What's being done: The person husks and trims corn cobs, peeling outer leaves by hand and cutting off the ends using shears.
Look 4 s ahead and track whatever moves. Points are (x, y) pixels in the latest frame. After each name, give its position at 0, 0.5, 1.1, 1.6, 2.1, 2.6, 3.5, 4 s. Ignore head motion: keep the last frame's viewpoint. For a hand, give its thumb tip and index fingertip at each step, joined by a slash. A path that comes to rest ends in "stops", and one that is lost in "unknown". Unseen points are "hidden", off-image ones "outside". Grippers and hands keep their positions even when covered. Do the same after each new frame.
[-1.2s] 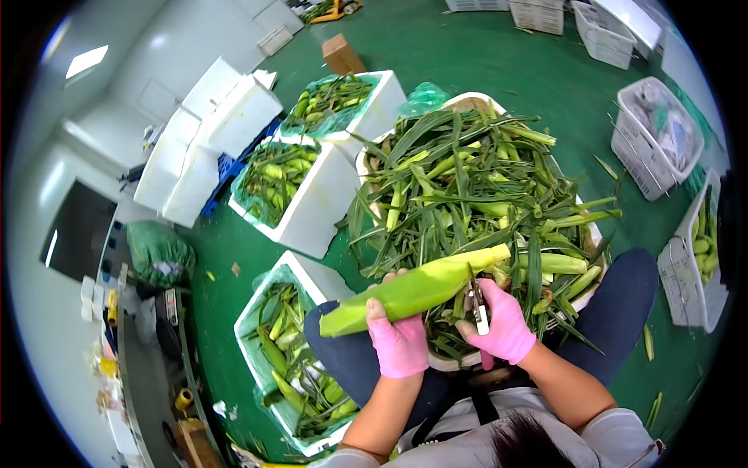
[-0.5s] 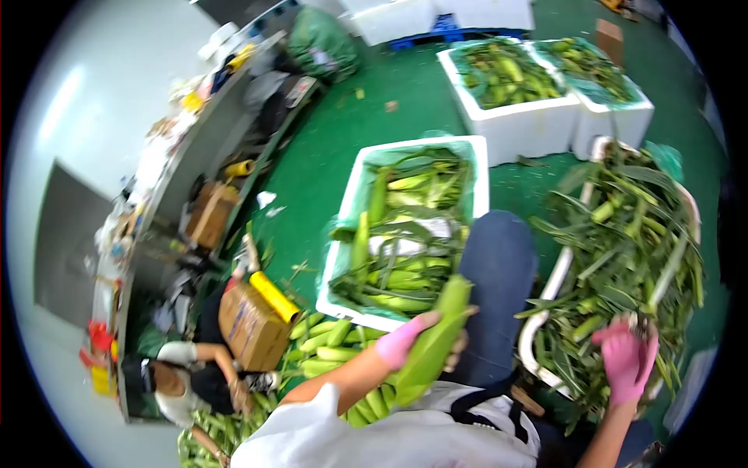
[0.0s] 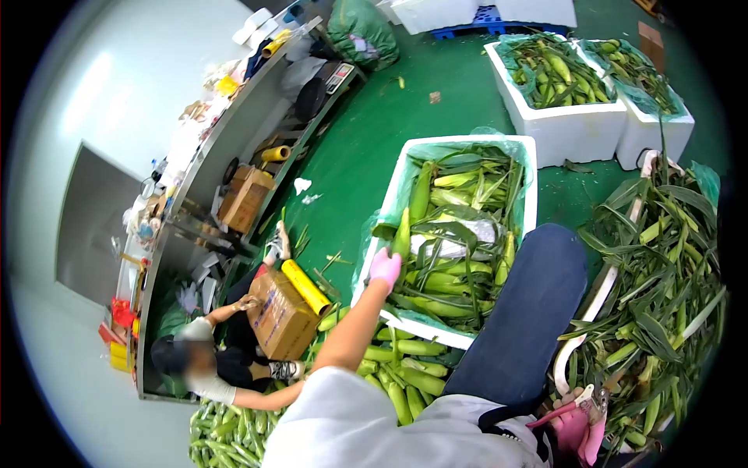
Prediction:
green corn cob: (401, 242) (406, 238) (588, 227) (632, 381) (632, 371) (686, 283) (663, 378) (625, 391)
pruning shears with pink handles: (581, 405) (595, 402) (639, 409) (650, 410) (643, 415) (667, 413) (644, 435) (641, 427)
left hand: (395, 256)/(390, 254) (415, 256)/(396, 248) (582, 187)/(615, 200) (661, 378)/(631, 398) (615, 410)/(628, 355) (672, 356)/(677, 300) (673, 406)/(672, 364) (623, 425)/(640, 390)
right hand: (596, 405)/(582, 389) (609, 411)/(596, 389) (615, 430)/(640, 386) (632, 431)/(667, 390) (632, 426)/(632, 418) unknown

